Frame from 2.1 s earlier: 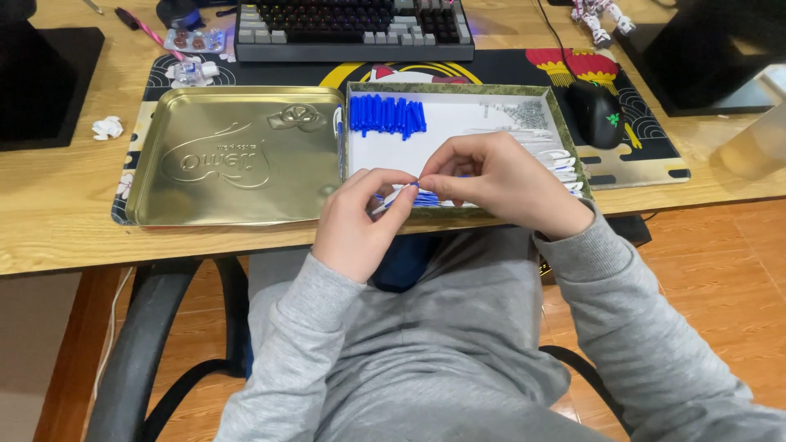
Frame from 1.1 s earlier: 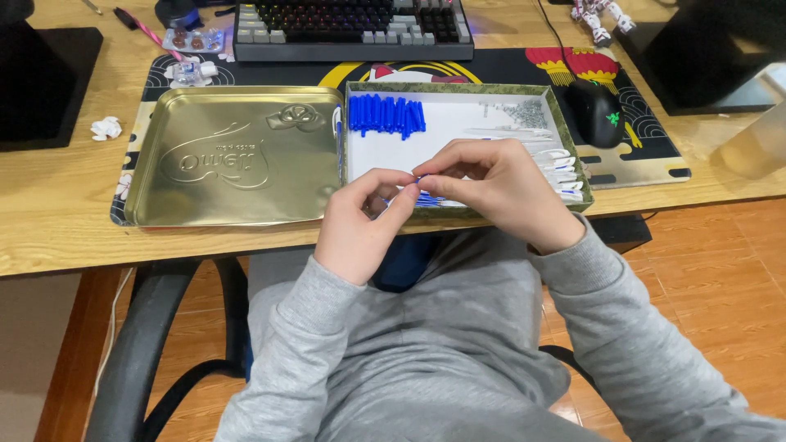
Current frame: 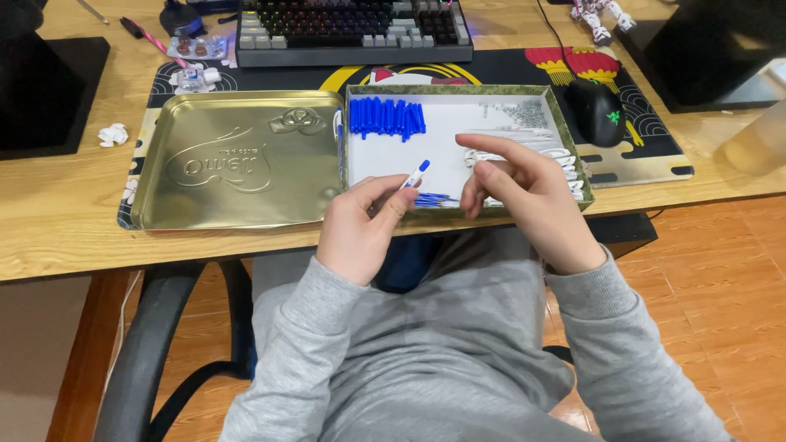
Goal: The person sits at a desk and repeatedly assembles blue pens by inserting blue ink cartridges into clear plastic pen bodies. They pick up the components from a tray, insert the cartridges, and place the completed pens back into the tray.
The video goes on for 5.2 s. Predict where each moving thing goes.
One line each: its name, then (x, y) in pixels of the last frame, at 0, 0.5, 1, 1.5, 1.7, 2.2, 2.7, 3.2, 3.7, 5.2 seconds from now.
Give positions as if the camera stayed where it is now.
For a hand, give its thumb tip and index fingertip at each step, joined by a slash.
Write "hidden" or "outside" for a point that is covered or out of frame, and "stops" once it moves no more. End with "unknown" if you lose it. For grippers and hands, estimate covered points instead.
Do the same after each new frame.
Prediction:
clear pen body with white clip: (395, 195) (369, 203) (347, 190) (297, 168) (251, 138) (285, 144) (319, 136) (332, 133) (333, 127) (331, 142)
blue pen plunger: (424, 167) (393, 176) (351, 160) (275, 106) (195, 144) hidden hidden hidden hidden hidden
clear pen body with white clip: hidden hidden hidden hidden hidden hidden hidden hidden (519, 168) (443, 128)
left hand: (414, 186)/(415, 179) (391, 179)/(380, 228) (367, 164)/(358, 214) (292, 132)/(305, 131) (237, 131)/(241, 126) (277, 173)/(280, 161) (321, 159)/(320, 157) (337, 157)/(335, 149) (337, 152)/(336, 141) (437, 167)/(436, 139)
right hand: (478, 167)/(455, 136) (478, 165)/(454, 160) (472, 172)/(448, 171) (471, 178)/(447, 178) (468, 181)/(444, 180) (465, 189)/(443, 186) (460, 195)/(439, 191) (474, 183)/(450, 179) (506, 177)/(501, 163) (461, 102)/(451, 93)

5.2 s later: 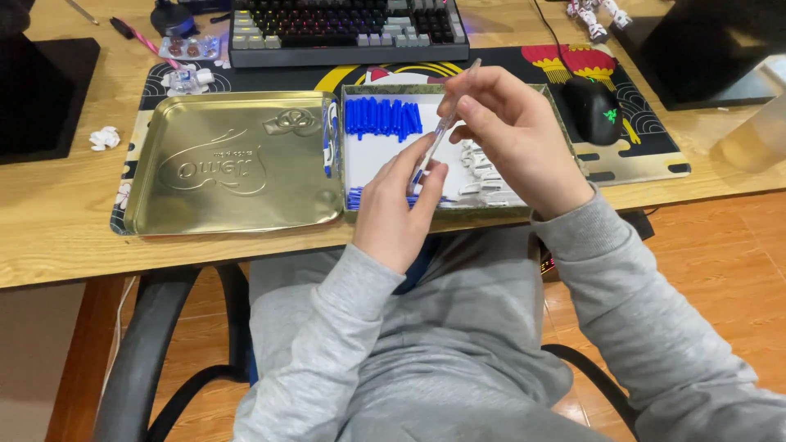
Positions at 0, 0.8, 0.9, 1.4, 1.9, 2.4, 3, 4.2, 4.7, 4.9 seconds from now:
clear pen body with white clip: (442, 129) (405, 140) (405, 142) (405, 144) (407, 115) (398, 106) (425, 139) (387, 157) (385, 158) (392, 157)
small metal spring: hidden hidden hidden hidden hidden (519, 100) (449, 84) (402, 132) hidden hidden
left hand: (437, 168)/(435, 139) (393, 168)/(392, 154) (393, 168)/(392, 154) (392, 165)/(393, 151) (391, 137)/(393, 121) (386, 128)/(387, 115) (435, 147)/(423, 128) (401, 163)/(399, 144) (400, 160)/(399, 142) (405, 162)/(406, 143)
right hand: (461, 103)/(450, 93) (518, 122)/(518, 126) (519, 120)/(518, 123) (522, 115)/(520, 119) (522, 115)/(524, 118) (523, 103)/(524, 98) (459, 82)/(452, 80) (416, 127)/(401, 123) (415, 181)/(418, 176) (416, 184)/(424, 183)

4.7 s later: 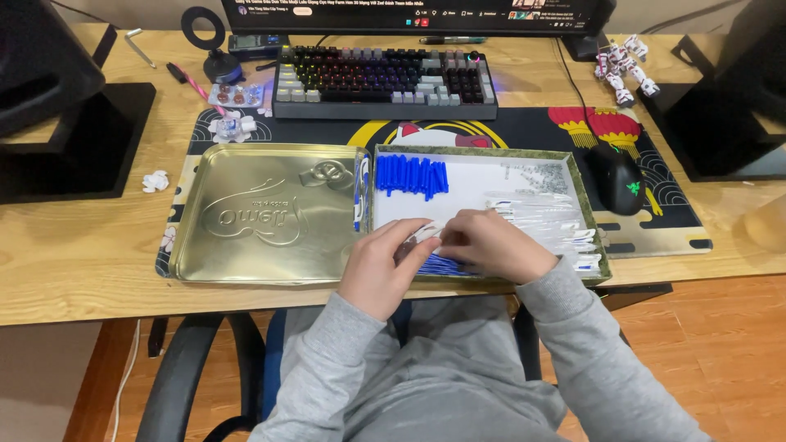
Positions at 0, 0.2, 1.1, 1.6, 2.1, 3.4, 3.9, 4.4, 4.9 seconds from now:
clear pen body with white clip: (418, 237) (425, 237) (395, 224) (377, 212) (396, 210) (400, 223) (396, 220) (399, 222) (403, 226)
thin blue ink cartridge: hidden hidden (432, 226) (421, 220) (428, 224) (427, 204) hidden hidden hidden
left hand: (432, 242)/(432, 222) (437, 244)/(438, 224) (412, 220)/(413, 211) (396, 208)/(394, 207) (422, 203)/(419, 199) (420, 215)/(419, 204) (416, 210)/(418, 202) (419, 212)/(420, 205) (424, 217)/(428, 208)
right hand: (442, 251)/(445, 244) (443, 253)/(450, 250) (455, 230)/(444, 229) (450, 237)/(436, 227) (437, 243)/(422, 223) (445, 206)/(431, 179) (445, 189)/(444, 176) (450, 188)/(446, 181) (464, 196)/(461, 185)

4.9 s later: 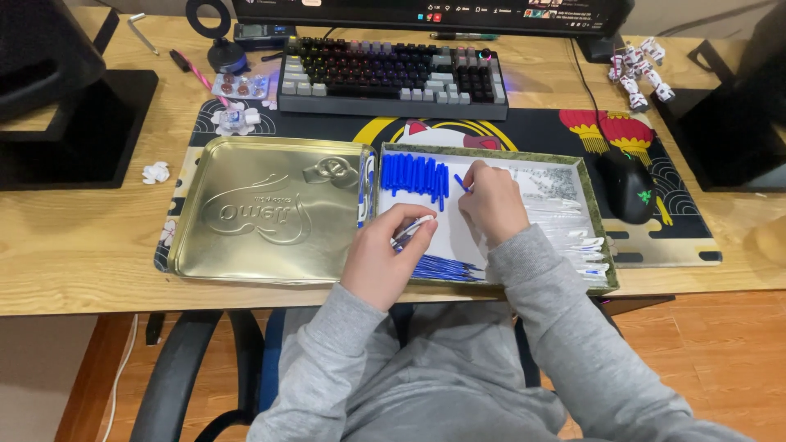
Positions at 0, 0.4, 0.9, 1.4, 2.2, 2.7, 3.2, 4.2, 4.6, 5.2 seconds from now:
clear pen body with white clip: (409, 230) (401, 227) (407, 227) (408, 230) (386, 226) (345, 226) (422, 188) (338, 172) (339, 167) (358, 165)
blue pen plunger: (462, 183) (474, 166) (472, 180) (457, 197) (412, 206) (364, 202) (438, 168) (350, 161) (345, 157) (362, 155)
left hand: (432, 221)/(436, 212) (427, 212)/(430, 203) (439, 210)/(435, 201) (436, 212)/(435, 205) (412, 213)/(410, 207) (365, 213)/(363, 199) (427, 189)/(424, 166) (345, 172)/(341, 176) (343, 170)/(337, 164) (362, 168)/(360, 167)
right hand: (471, 198)/(469, 187) (464, 182)/(461, 170) (449, 192)/(448, 190) (451, 201)/(446, 196) (424, 215)/(403, 199) (405, 197)/(387, 178) (529, 185)/(502, 181) (496, 183)/(475, 186) (501, 197)/(494, 190) (522, 217)/(518, 204)

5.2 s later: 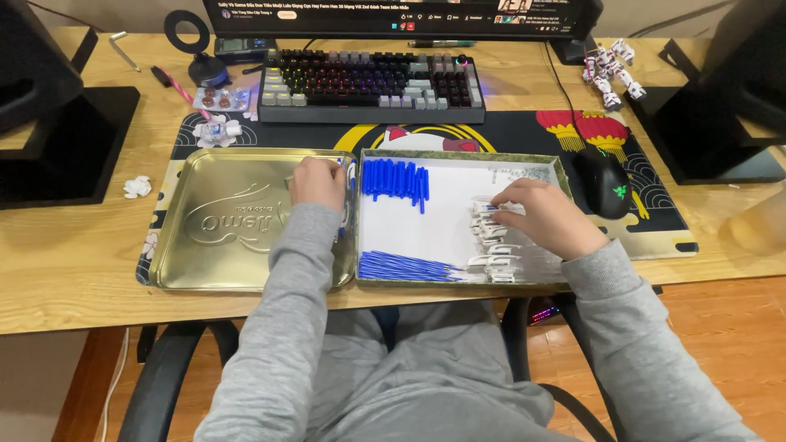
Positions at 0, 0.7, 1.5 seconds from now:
clear pen body with white clip: (338, 171) (339, 169) (330, 193)
clear pen body with white clip: (510, 209) (508, 204) (413, 180)
left hand: (342, 174)/(341, 173) (342, 174)/(340, 159) (400, 198)/(409, 176)
right hand: (496, 214)/(493, 202) (502, 211)/(495, 196) (471, 174)/(474, 166)

